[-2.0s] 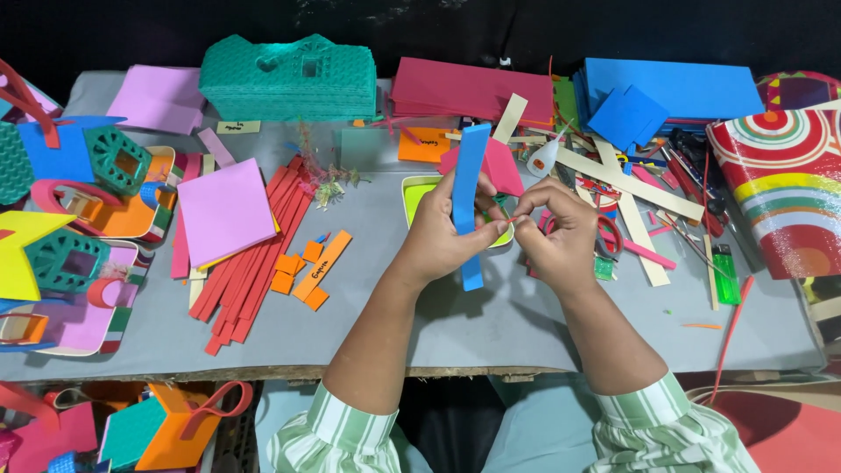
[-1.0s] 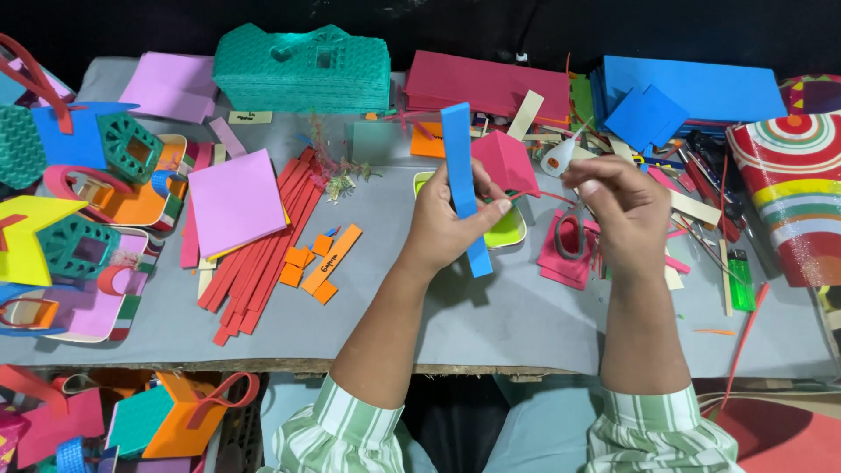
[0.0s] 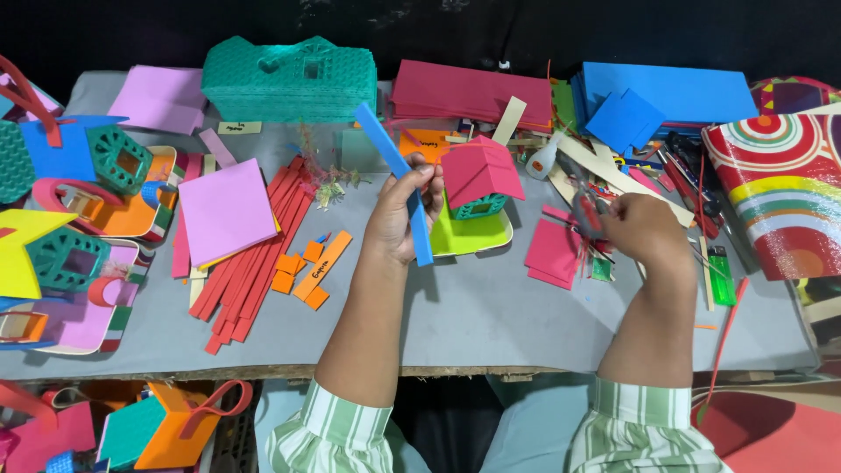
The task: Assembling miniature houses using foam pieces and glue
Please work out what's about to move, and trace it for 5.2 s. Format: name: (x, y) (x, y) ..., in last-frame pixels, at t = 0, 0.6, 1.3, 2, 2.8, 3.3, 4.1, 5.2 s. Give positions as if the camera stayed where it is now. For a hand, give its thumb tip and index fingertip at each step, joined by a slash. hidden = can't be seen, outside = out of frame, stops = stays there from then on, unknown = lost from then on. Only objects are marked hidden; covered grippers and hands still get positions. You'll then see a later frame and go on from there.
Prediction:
long blue foam strip: (409, 184) (385, 185) (369, 179) (395, 179) (406, 191) (423, 185) (433, 183) (460, 194)
scissors with grey and red handles: (586, 208) (755, 101) (512, 218) (506, 215) (628, 139) (599, 172) stops
thin red foam sliver: hidden (435, 140) (430, 141) (435, 163) (455, 153) (469, 146) (494, 215) hidden
left hand: (429, 170)/(420, 162) (416, 162)/(403, 157) (411, 160)/(392, 154) (446, 181)/(430, 167) (424, 167)/(416, 162) (476, 202)/(466, 184) (441, 182)/(442, 166) (435, 175)/(478, 170)
right hand: (612, 221)/(609, 230) (758, 191)/(704, 145) (530, 261)/(532, 260) (519, 254)/(528, 259) (605, 169)/(631, 194) (575, 178)/(580, 164) (507, 212)/(512, 204) (504, 235)/(498, 200)

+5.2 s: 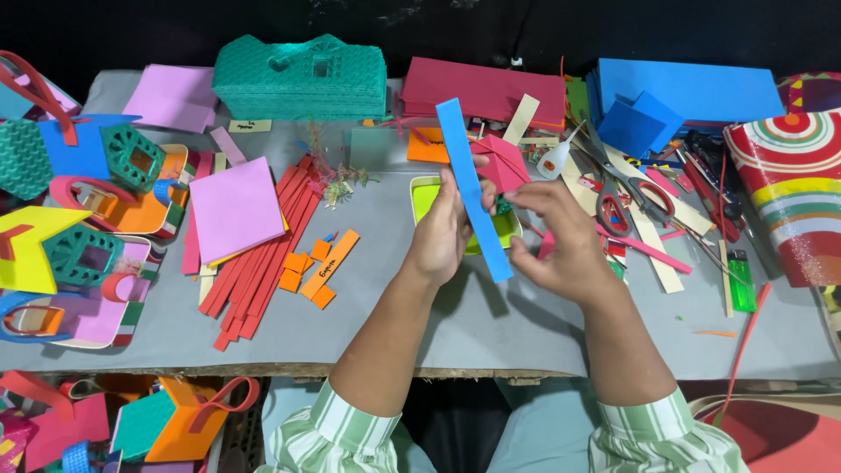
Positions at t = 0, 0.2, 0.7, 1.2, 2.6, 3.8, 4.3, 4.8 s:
long blue foam strip: (469, 191) (470, 197) (544, 207) (541, 198) (546, 201) (505, 205) (510, 214) (511, 216)
small white glue bottle: (553, 160) (553, 160) (553, 160) (553, 160) (553, 160) (619, 169) (618, 186) (616, 189)
left hand: (443, 171)/(488, 166) (451, 173)/(475, 150) (531, 239)/(546, 217) (520, 222)/(523, 191) (506, 202)/(519, 185) (500, 212)/(507, 180) (513, 225)/(519, 192) (513, 231)/(521, 195)
right hand: (514, 233)/(508, 197) (490, 241)/(491, 233) (557, 201)/(595, 166) (566, 195)/(592, 165) (574, 200)/(599, 181) (617, 176)/(619, 149) (638, 183)/(610, 172) (634, 190)/(609, 178)

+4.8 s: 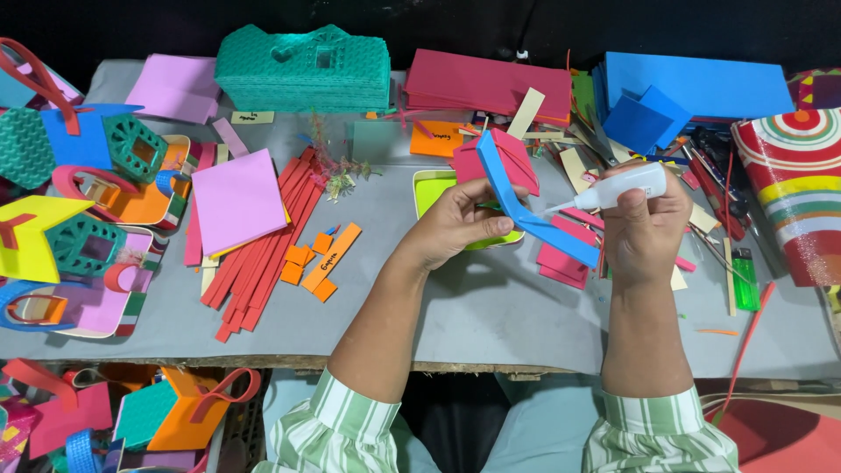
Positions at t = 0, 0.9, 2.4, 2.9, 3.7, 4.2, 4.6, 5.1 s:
long blue foam strip: (516, 213) (518, 215) (501, 201) (477, 179) (476, 181) (516, 209) stops
small white glue bottle: (623, 188) (623, 193) (611, 151) (561, 160) stops
thin red foam sliver: hidden hidden hidden hidden (546, 196) (565, 196) (539, 209) (537, 207)
left hand: (518, 228)/(527, 192) (512, 229)/(522, 201) (500, 216)/(504, 179) (478, 189)/(474, 164) (479, 190)/(476, 163) (517, 225)/(522, 186) (522, 237)/(524, 198) (523, 233)/(525, 193)
right hand: (641, 189)/(616, 176) (634, 197)/(612, 182) (604, 150)/(623, 139) (548, 174)/(580, 122) (550, 206)/(549, 198) (564, 194)/(577, 180) (541, 210)/(554, 198) (537, 207)/(550, 201)

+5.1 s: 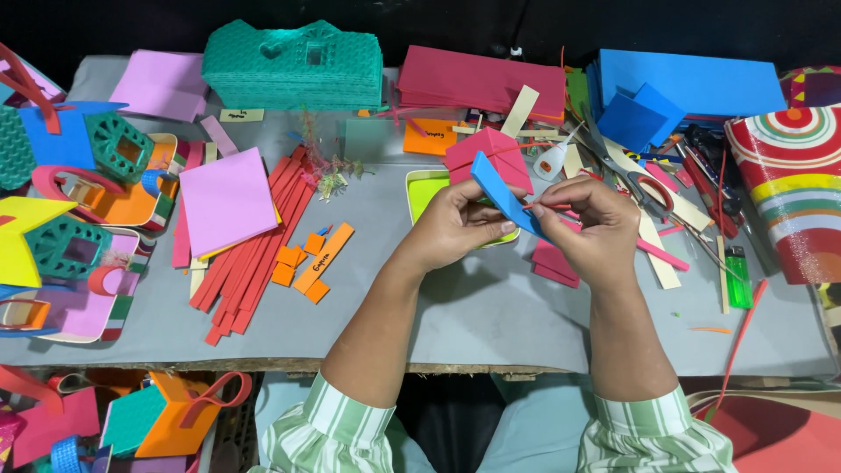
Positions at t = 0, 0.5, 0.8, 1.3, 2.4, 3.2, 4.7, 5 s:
long blue foam strip: (514, 210) (511, 208) (513, 209) (509, 205) (510, 206) (470, 179) (470, 172) (467, 171)
scissors with grey and red handles: (611, 162) (611, 162) (611, 162) (611, 162) (611, 162) (642, 154) (544, 202) (558, 183)
thin red foam sliver: (532, 206) (529, 205) (529, 205) (526, 204) (539, 197) (517, 149) (499, 154) (501, 154)
left hand: (518, 233)/(520, 192) (518, 231)/(519, 191) (518, 232)/(520, 192) (515, 230)/(517, 190) (514, 218)/(514, 188) (471, 175)/(480, 151) (468, 175)/(466, 145) (468, 175)/(467, 144)
right hand: (533, 207)/(545, 200) (531, 206)/(542, 201) (532, 205)/(541, 202) (527, 206)/(535, 200) (599, 180)/(596, 165) (666, 186)/(665, 178) (537, 234)/(547, 223) (550, 220)/(563, 209)

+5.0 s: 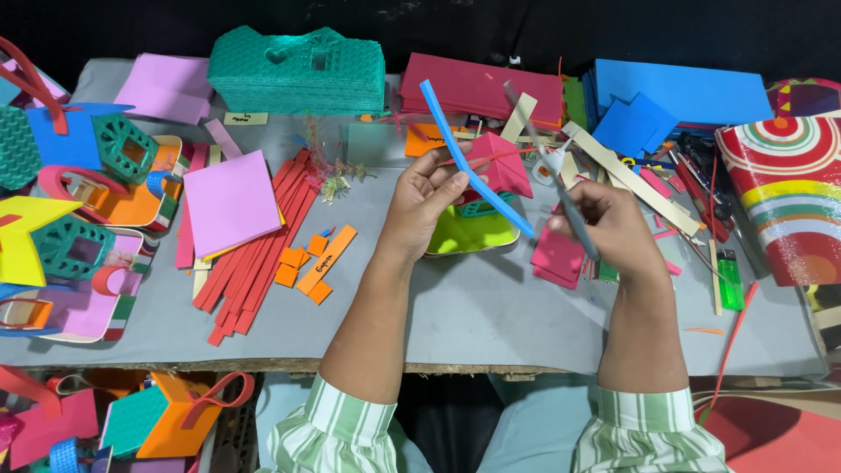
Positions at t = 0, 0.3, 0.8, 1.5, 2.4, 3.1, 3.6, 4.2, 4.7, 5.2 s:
long blue foam strip: (467, 172) (473, 175) (507, 213) (515, 222) stops
scissors with grey and red handles: (556, 177) (643, 138) (632, 175) stops
thin red foam sliver: (499, 155) (506, 157) (534, 212) (528, 225) stops
left hand: (467, 176)/(466, 146) (475, 184)/(482, 152) (507, 228)/(518, 197) (518, 233)/(525, 203) (517, 239)/(523, 206) (520, 240)/(524, 207) (518, 240)/(523, 207) (523, 241)/(529, 205) stops
right hand: (546, 221)/(559, 210) (622, 180)/(652, 188) (591, 186)/(587, 177) (534, 235)/(530, 229) (528, 234)/(532, 234) (526, 233)/(529, 233) (525, 234)/(528, 234) (536, 234)/(539, 217) (531, 232)/(534, 221) (529, 235)/(532, 221)

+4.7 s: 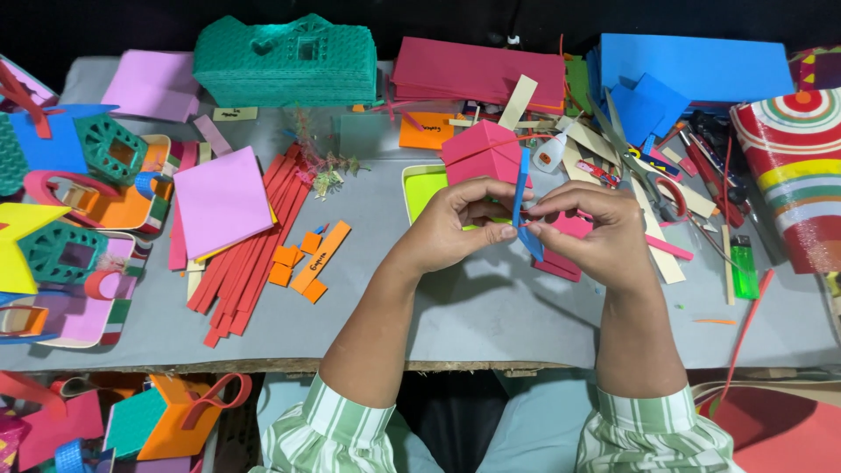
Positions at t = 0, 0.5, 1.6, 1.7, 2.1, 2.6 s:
long blue foam strip: (518, 217) (517, 217) (476, 265) (477, 270) (483, 265) (475, 263)
thin red foam sliver: (527, 218) (526, 217) (478, 265) (477, 270) (484, 263) (476, 261)
left hand: (519, 235)/(526, 196) (518, 236)/(527, 200) (467, 275)/(463, 234) (454, 282)/(440, 232) (411, 281)/(387, 236) (451, 282)/(438, 239)
right hand: (528, 224)/(530, 213) (526, 228)/(529, 213) (525, 291)/(528, 277) (525, 291)/(526, 279) (527, 289)/(531, 279) (518, 288)/(521, 274)

